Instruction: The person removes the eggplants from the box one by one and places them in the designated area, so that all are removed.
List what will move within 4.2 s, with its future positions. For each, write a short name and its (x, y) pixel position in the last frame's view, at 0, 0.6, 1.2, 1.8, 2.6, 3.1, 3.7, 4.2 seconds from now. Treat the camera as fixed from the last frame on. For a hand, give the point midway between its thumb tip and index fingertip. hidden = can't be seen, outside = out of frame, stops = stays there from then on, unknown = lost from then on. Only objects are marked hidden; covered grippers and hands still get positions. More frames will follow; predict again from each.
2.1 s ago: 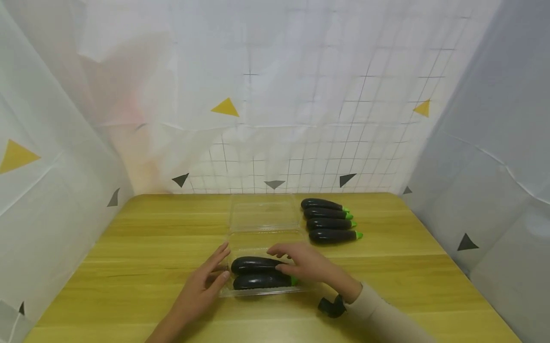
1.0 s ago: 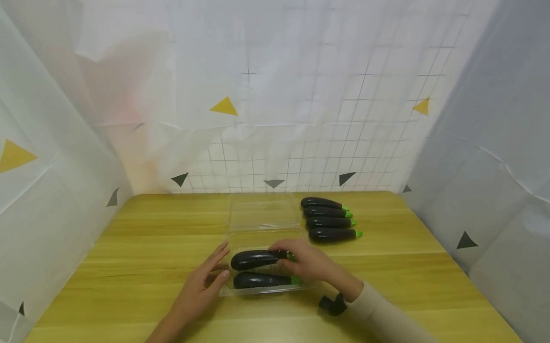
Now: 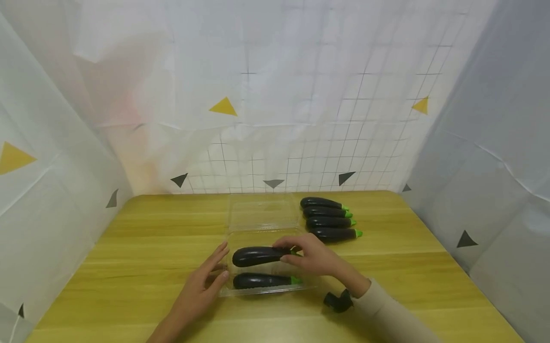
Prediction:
dark purple eggplant with green stem: (263, 254) (276, 249) (289, 242) (311, 239) (329, 236) (337, 237) (338, 247) (340, 248)
right hand: (283, 254) (296, 247) (309, 241) (331, 240) (349, 237) (357, 238) (357, 245) (357, 248)

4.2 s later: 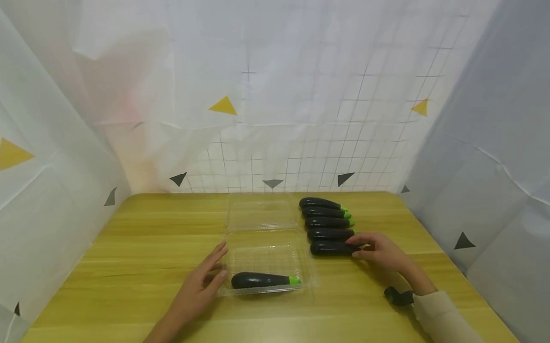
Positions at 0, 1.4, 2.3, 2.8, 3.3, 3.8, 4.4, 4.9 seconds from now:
dark purple eggplant with green stem: (263, 280) (263, 280) (263, 280) (263, 280) (263, 280) (262, 269) (261, 268) (263, 264)
right hand: (355, 249) (330, 236) (283, 254) (273, 264) (266, 269) (270, 271) (269, 267) (272, 263)

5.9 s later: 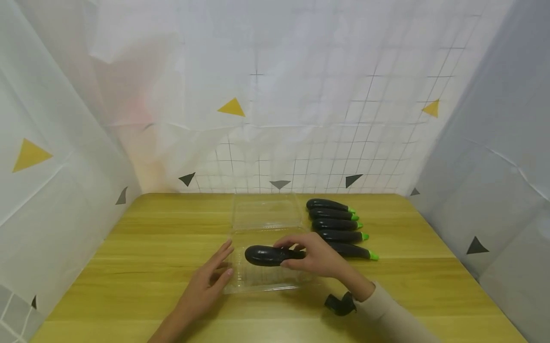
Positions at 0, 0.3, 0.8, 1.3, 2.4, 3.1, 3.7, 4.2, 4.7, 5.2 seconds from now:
dark purple eggplant with green stem: (274, 255) (279, 255) (289, 252) (299, 250) (322, 254) (333, 254) (341, 256) (342, 261) stops
right hand: (283, 256) (288, 255) (299, 252) (308, 251) (331, 254) (343, 255) (350, 256) (351, 261) (352, 264) (354, 266)

